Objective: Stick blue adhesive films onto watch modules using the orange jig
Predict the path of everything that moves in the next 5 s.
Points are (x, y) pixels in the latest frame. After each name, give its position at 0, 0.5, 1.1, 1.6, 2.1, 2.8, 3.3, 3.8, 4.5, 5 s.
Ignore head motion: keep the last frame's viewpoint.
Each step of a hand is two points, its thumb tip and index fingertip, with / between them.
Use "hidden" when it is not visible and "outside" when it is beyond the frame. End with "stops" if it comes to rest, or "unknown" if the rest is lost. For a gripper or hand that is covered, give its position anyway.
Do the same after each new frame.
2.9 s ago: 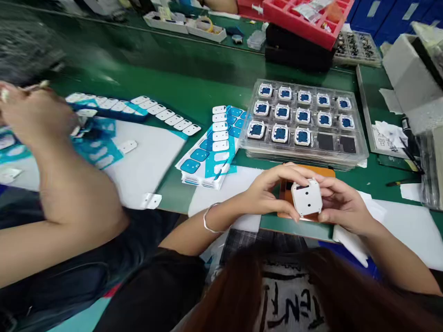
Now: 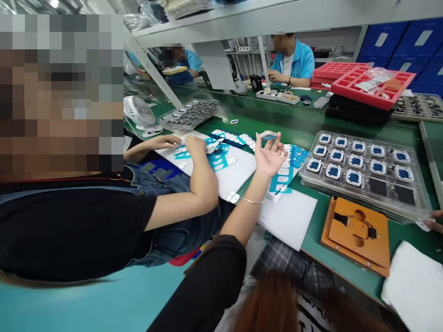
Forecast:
white watch module with blue center: (269, 141) (289, 130) (288, 138) stops
blue film strip with white stickers: (282, 175) (282, 175) (285, 166) (283, 163) (281, 163) (362, 181) (352, 174) (309, 128) (286, 166) (288, 167)
white-backed adhesive film: hidden hidden hidden hidden hidden (364, 186) (386, 181) (363, 222) (355, 224) (359, 227)
left hand: (257, 132)/(276, 135) (286, 129)/(282, 128) (287, 176)/(279, 159) (284, 171)/(279, 158) (276, 158)/(273, 153) (350, 188)/(340, 169) (347, 184)/(361, 177) (286, 140)/(290, 132) (281, 173)/(277, 168) (291, 162)/(287, 160)

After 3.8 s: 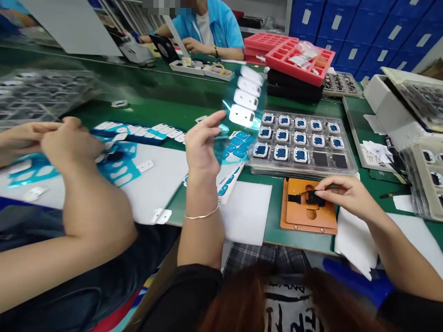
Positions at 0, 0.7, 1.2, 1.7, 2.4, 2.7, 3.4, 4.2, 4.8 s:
white watch module with blue center: (300, 156) (300, 156) (302, 159) (325, 177) (325, 194) (329, 192) (322, 191) (310, 200) (311, 200)
blue film strip with white stickers: (244, 106) (232, 157) stops
left hand: (217, 124)/(222, 113) (228, 167)/(221, 162) (236, 152)/(231, 151) (215, 145)/(205, 146) (213, 139)/(208, 148) (235, 153)/(216, 149) (271, 150)/(270, 142) (296, 185)/(299, 187) (293, 181)/(295, 184)
right hand: (315, 194)/(316, 194) (312, 197)/(313, 200) (302, 167)/(300, 163) (328, 184)/(329, 179) (328, 191)/(323, 189) (325, 190)/(318, 179) (319, 199)/(321, 191) (307, 210)/(308, 201) (307, 212)/(309, 200)

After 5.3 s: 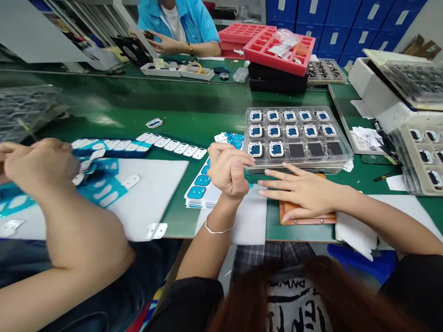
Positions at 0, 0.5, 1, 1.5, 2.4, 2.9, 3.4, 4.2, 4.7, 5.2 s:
white watch module with blue center: (308, 193) (308, 194) (308, 188) (302, 191) (308, 192) (295, 187) (297, 190) (296, 190) (227, 137) (203, 119)
white-backed adhesive film: hidden hidden hidden (301, 194) (305, 196) (357, 153) (353, 159) (348, 165) (344, 169) (344, 168)
left hand: (232, 162)/(251, 168) (261, 171)/(268, 175) (292, 204)/(293, 176) (312, 212)/(311, 171) (312, 209)/(320, 176) (292, 213)/(301, 167) (293, 213)/(307, 169) (304, 206)/(308, 180) unknown
right hand: (281, 224)/(258, 195) (296, 205)/(277, 186) (308, 200)/(306, 183) (312, 190)/(314, 179) (310, 189)/(313, 192) (356, 150)/(363, 146) unknown

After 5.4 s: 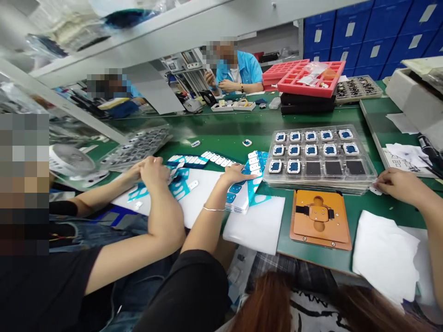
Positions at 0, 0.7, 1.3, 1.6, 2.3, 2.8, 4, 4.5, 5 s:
blue film strip with white stickers: (254, 172) (251, 171) (251, 172) (250, 166) (235, 151) (300, 170) (306, 173) (259, 164) (270, 167)
white-backed adhesive film: hidden hidden hidden hidden hidden (306, 189) (343, 183) (315, 210) (315, 210)
left hand: (255, 175)/(244, 169) (260, 167)/(244, 163) (251, 153)/(246, 149) (256, 153)/(251, 149) (238, 135)/(238, 143) (304, 198)/(305, 190) (296, 187)/(301, 158) (270, 157)/(275, 148) (278, 163)/(278, 147)

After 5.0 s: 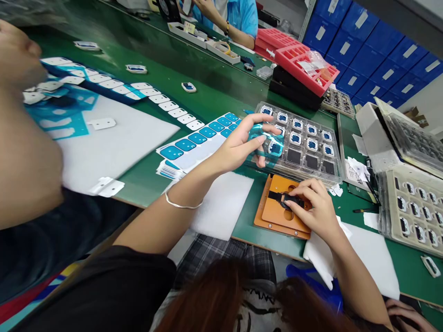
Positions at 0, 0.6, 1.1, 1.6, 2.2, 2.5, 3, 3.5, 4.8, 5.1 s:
white watch module with blue center: (328, 150) (329, 152) (328, 152) (342, 163) (298, 198) (299, 195) (297, 197) (291, 201) hidden hidden
left hand: (269, 139)/(273, 122) (259, 130)/(259, 126) (288, 219)/(289, 205) (288, 224)/(288, 207) (288, 225)/(288, 210) (290, 212)/(284, 205) (287, 177)/(276, 187) (286, 178)/(275, 186) (270, 163)/(263, 175) (273, 170)/(264, 180)
right hand: (287, 200)/(289, 198) (321, 161)/(322, 153) (321, 161)/(323, 155) (347, 161)/(343, 155) (292, 207)/(300, 193) (301, 203)/(301, 195) (296, 204)/(298, 197) (290, 209)/(290, 201) (260, 220)/(255, 175) (254, 217)/(248, 184)

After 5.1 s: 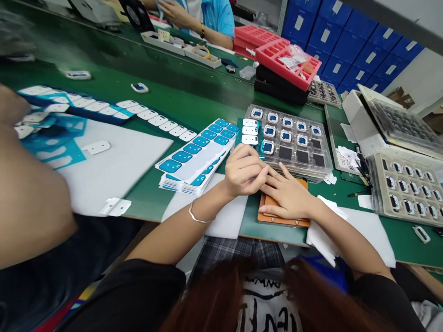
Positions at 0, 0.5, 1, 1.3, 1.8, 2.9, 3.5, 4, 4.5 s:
white watch module with blue center: hidden (289, 196) (289, 189) (284, 189) (284, 185) (286, 193) (281, 175) (280, 177) (281, 179)
white-backed adhesive film: hidden hidden (289, 190) (284, 191) (284, 186) (285, 194) (322, 180) (333, 176) (332, 177)
left hand: (267, 169)/(261, 179) (268, 172)/(268, 180) (291, 203)/(291, 174) (288, 207)/(289, 168) (287, 201)/(288, 166) (287, 202)/(294, 177) (282, 202)/(283, 158) (279, 199)/(278, 164) (278, 199)/(278, 175)
right hand: (256, 213)/(247, 184) (286, 208)/(288, 191) (296, 185)/(287, 182) (292, 188)/(284, 180) (292, 194)/(299, 175) (291, 188)/(291, 189) (328, 178)/(331, 182) (336, 171)/(337, 172) (328, 172)/(331, 172)

